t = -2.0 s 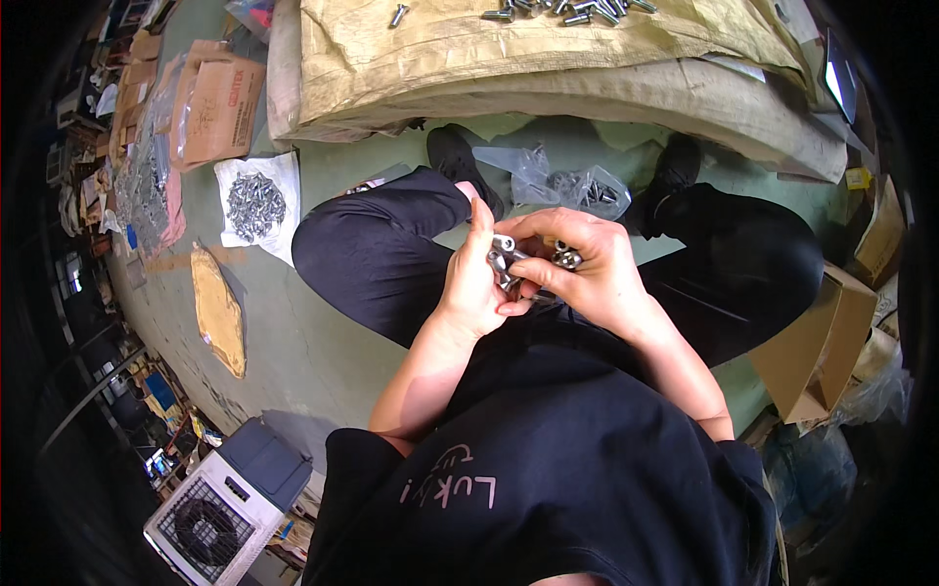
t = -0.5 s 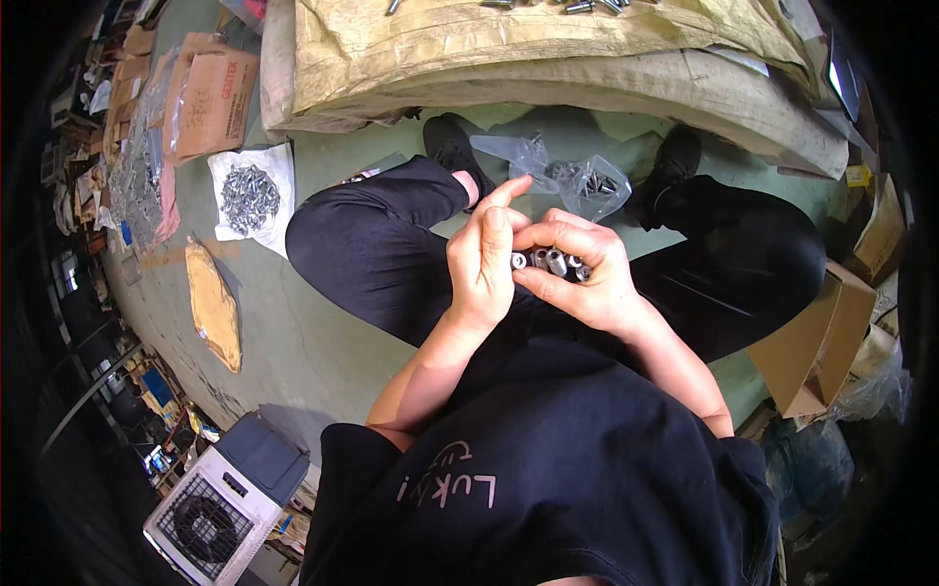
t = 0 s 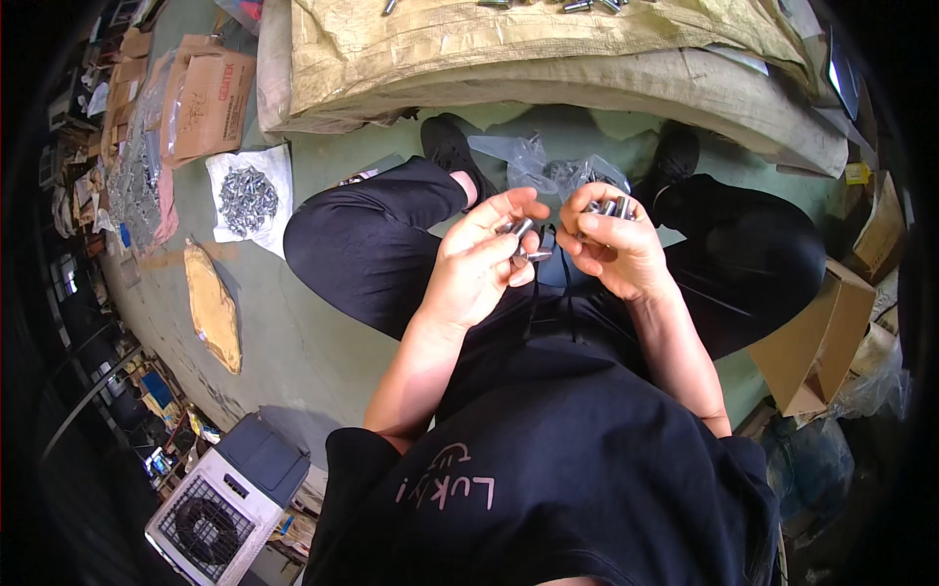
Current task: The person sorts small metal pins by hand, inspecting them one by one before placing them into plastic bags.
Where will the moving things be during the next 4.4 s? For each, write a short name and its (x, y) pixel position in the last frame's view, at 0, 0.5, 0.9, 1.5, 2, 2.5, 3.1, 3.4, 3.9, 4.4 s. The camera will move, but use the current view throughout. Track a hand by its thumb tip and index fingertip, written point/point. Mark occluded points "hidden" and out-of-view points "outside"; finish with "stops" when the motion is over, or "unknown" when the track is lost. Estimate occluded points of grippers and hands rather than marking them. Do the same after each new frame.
bunch of metal pins: (607, 211) (579, 242) (590, 236) (595, 226) (588, 232) (575, 248) (493, 257) (552, 254) (568, 253) (557, 256)
small bunch of metal pins: (521, 242) (522, 249) (539, 245) (527, 238) (331, 249) (365, 247) (408, 246) (474, 238) (478, 258) (484, 238)
left hand: (515, 236)/(532, 195) (545, 257)/(522, 180) (526, 238)/(533, 225) (536, 243)/(540, 222) (308, 259)/(322, 227) (334, 227)/(336, 225) (407, 254)/(403, 198) (475, 244)/(480, 194) (467, 240)/(486, 216) (455, 220)/(484, 217)
right hand: (587, 216)/(578, 204) (537, 259)/(539, 236) (546, 243)/(546, 226) (563, 227)/(554, 216) (577, 223)/(561, 213) (572, 226)/(560, 224) (462, 270)/(456, 251) (515, 259)/(510, 241) (530, 255)/(531, 234) (517, 261)/(520, 246)

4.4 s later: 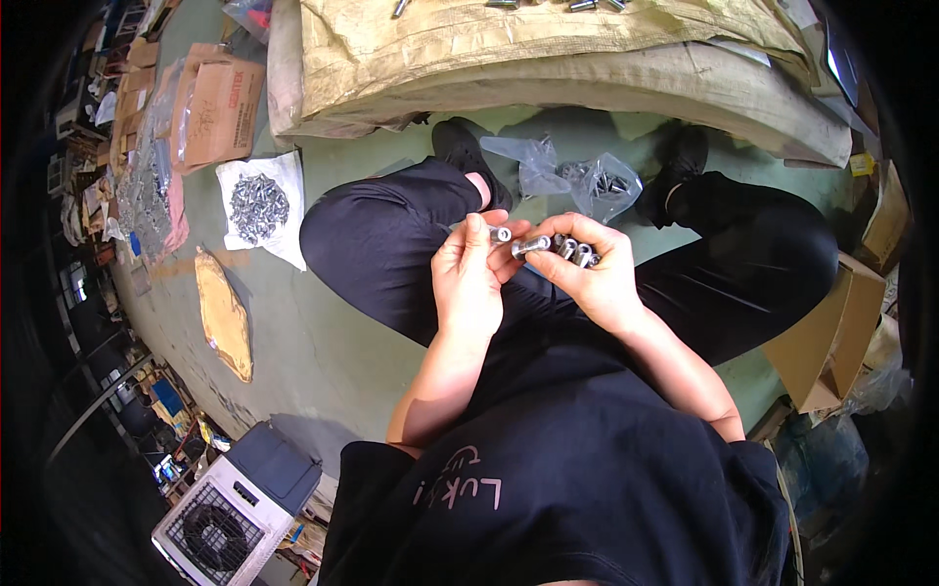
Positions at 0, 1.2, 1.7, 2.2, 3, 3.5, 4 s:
bunch of metal pins: (574, 251) (570, 262) (545, 273) (521, 238) (514, 256) (503, 258) (513, 271)
small bunch of metal pins: (499, 234) (544, 245) (517, 226) hidden hidden hidden hidden
flanged metal pin: hidden hidden hidden hidden (560, 209) (551, 221) (572, 235)
left hand: (470, 217)/(499, 214) (556, 254)/(542, 201) (490, 206)/(517, 205) (500, 208)/(531, 197) (507, 218)/(531, 207) (532, 237)/(535, 216) (553, 268)/(550, 239)
right hand: (534, 256)/(536, 241) (562, 222)/(551, 239) (519, 262)/(528, 239) (541, 245)/(547, 209) (587, 202)/(573, 194) (573, 224)/(561, 207) (580, 225)/(550, 216)

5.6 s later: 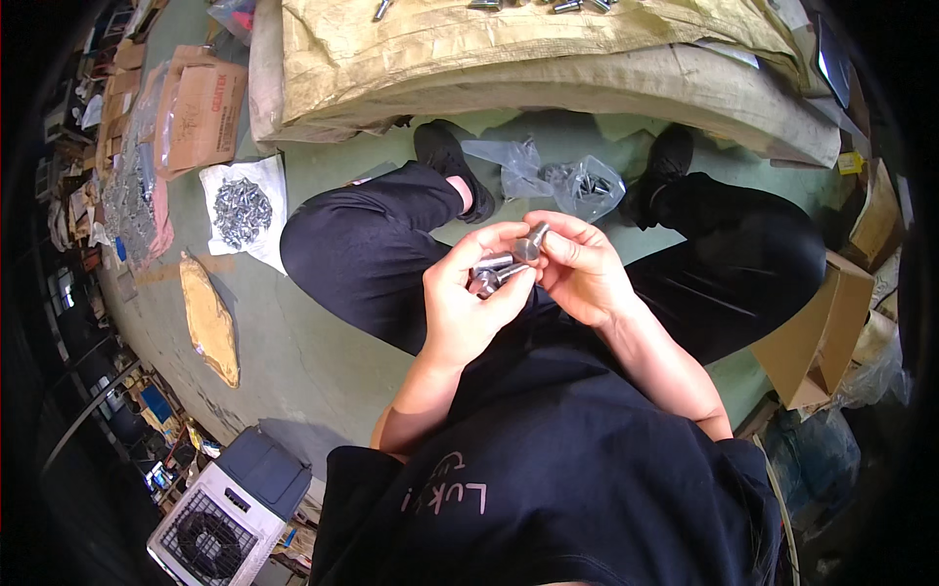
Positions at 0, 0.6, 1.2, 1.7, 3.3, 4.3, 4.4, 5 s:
bunch of metal pins: (493, 274) (481, 278) (475, 264) (480, 273) (481, 266) (472, 271) stops
flanged metal pin: (531, 242) (540, 238) (531, 237) (527, 236) (511, 237) stops
left hand: (526, 267)/(520, 230) (492, 250)/(502, 234) (512, 258)/(503, 231) (502, 248)/(504, 226) (470, 225)/(496, 218) (495, 248)/(496, 212) (497, 251)/(496, 215) (493, 244)/(500, 216)
right hand: (551, 232)/(528, 216) (554, 226)/(522, 218) (545, 247)/(539, 220) (536, 251)/(536, 224) (538, 233)/(526, 234) (544, 237)/(533, 221) (543, 238)/(531, 220) (536, 242)/(529, 221)

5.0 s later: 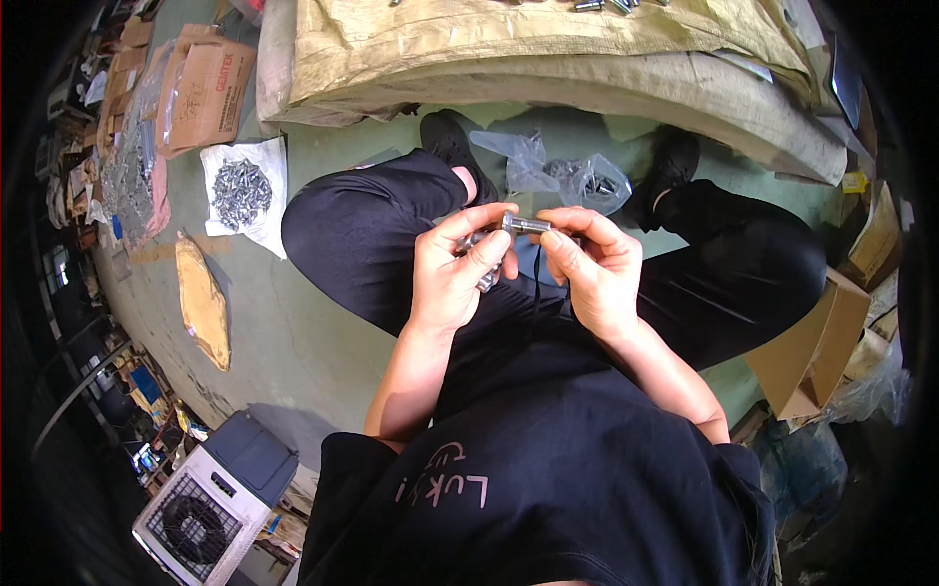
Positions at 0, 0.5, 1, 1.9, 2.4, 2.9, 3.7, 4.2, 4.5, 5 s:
bunch of metal pins: (481, 261) (283, 286) (309, 279) (490, 277) (485, 269) (479, 260) (478, 264) (482, 278) (487, 285) (489, 275)
flanged metal pin: (525, 224) (267, 247) hidden hidden hidden hidden hidden hidden hidden hidden
flanged metal pin: hidden hidden hidden (534, 237) (532, 233) (527, 232) (522, 234) (505, 244) (500, 242) (517, 231)
left hand: (504, 236)/(512, 209) (260, 264)/(264, 256) (286, 265)/(298, 255) (484, 229)/(524, 219) (506, 247)/(518, 217) (507, 250)/(508, 211) (502, 248)/(506, 207) (483, 235)/(507, 214) (484, 244)/(509, 215) (497, 229)/(507, 214)
right hand: (548, 237)/(542, 216) (558, 208)/(542, 201) (553, 212)/(542, 210) (555, 244)/(552, 229) (547, 248)/(555, 229) (544, 245)/(543, 220) (537, 254)/(544, 231) (511, 273)/(524, 254) (516, 267)/(532, 247) (523, 259)/(531, 231)

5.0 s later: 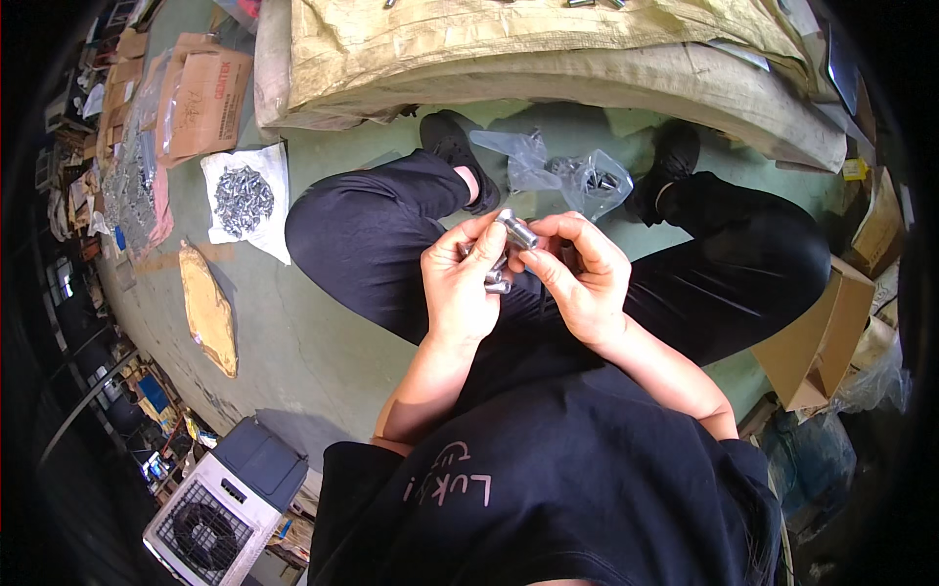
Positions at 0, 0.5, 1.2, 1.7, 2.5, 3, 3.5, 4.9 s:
bunch of metal pins: (491, 274) (481, 271) (499, 277) (494, 280) (487, 286) (481, 275) (484, 278) (458, 311)
flanged metal pin: (518, 229) (525, 229) (565, 267) hidden hidden hidden hidden hidden
flanged metal pin: hidden hidden hidden (506, 243) (519, 235) (523, 234) (524, 233) hidden
left hand: (498, 227)/(507, 212) (514, 251)/(506, 223) (460, 231)/(519, 212) (446, 223)/(513, 207) (493, 244)/(502, 215) (503, 252)/(496, 209) (505, 245)/(500, 216) (454, 262)/(488, 210)
right hand: (525, 256)/(532, 228) (548, 233)/(525, 219) (582, 243)/(555, 243) (519, 255)/(516, 240) (536, 251)/(539, 228) (535, 247)/(535, 220) (536, 249)/(534, 223) (495, 267)/(484, 262)

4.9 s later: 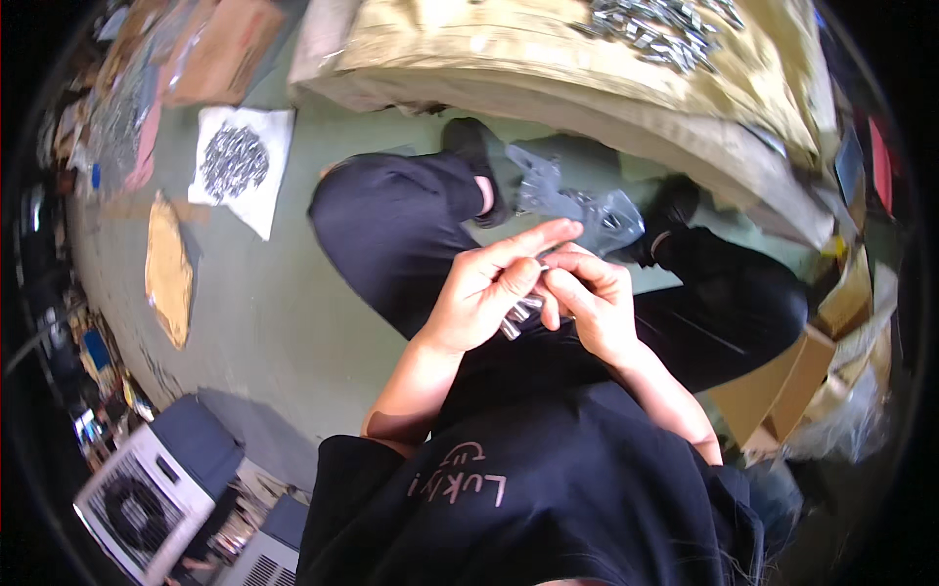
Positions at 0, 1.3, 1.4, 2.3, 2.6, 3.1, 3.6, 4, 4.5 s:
bunch of metal pins: (518, 314) (532, 298) (531, 299) (300, 240) (327, 232) (506, 297) (529, 277) (514, 262) (509, 266)
flanged metal pin: hidden (577, 249) (577, 250) (294, 196) hidden hidden hidden hidden hidden
flanged metal pin: hidden hidden hidden hidden hidden (517, 276) (583, 250) (576, 247) (576, 247)
left hand: (533, 265)/(561, 224) (558, 264)/(559, 225) (558, 263)/(559, 225) (281, 207)/(283, 200) (312, 217)/(313, 214) (501, 235)/(510, 198) (541, 233)/(565, 229) (558, 249)/(560, 226) (559, 261)/(561, 224)
right hand: (552, 278)/(538, 272) (594, 262)/(591, 238) (593, 265)/(591, 239) (607, 250)/(604, 227) (593, 246)/(589, 226) (526, 296)/(521, 261) (597, 263)/(593, 242) stops

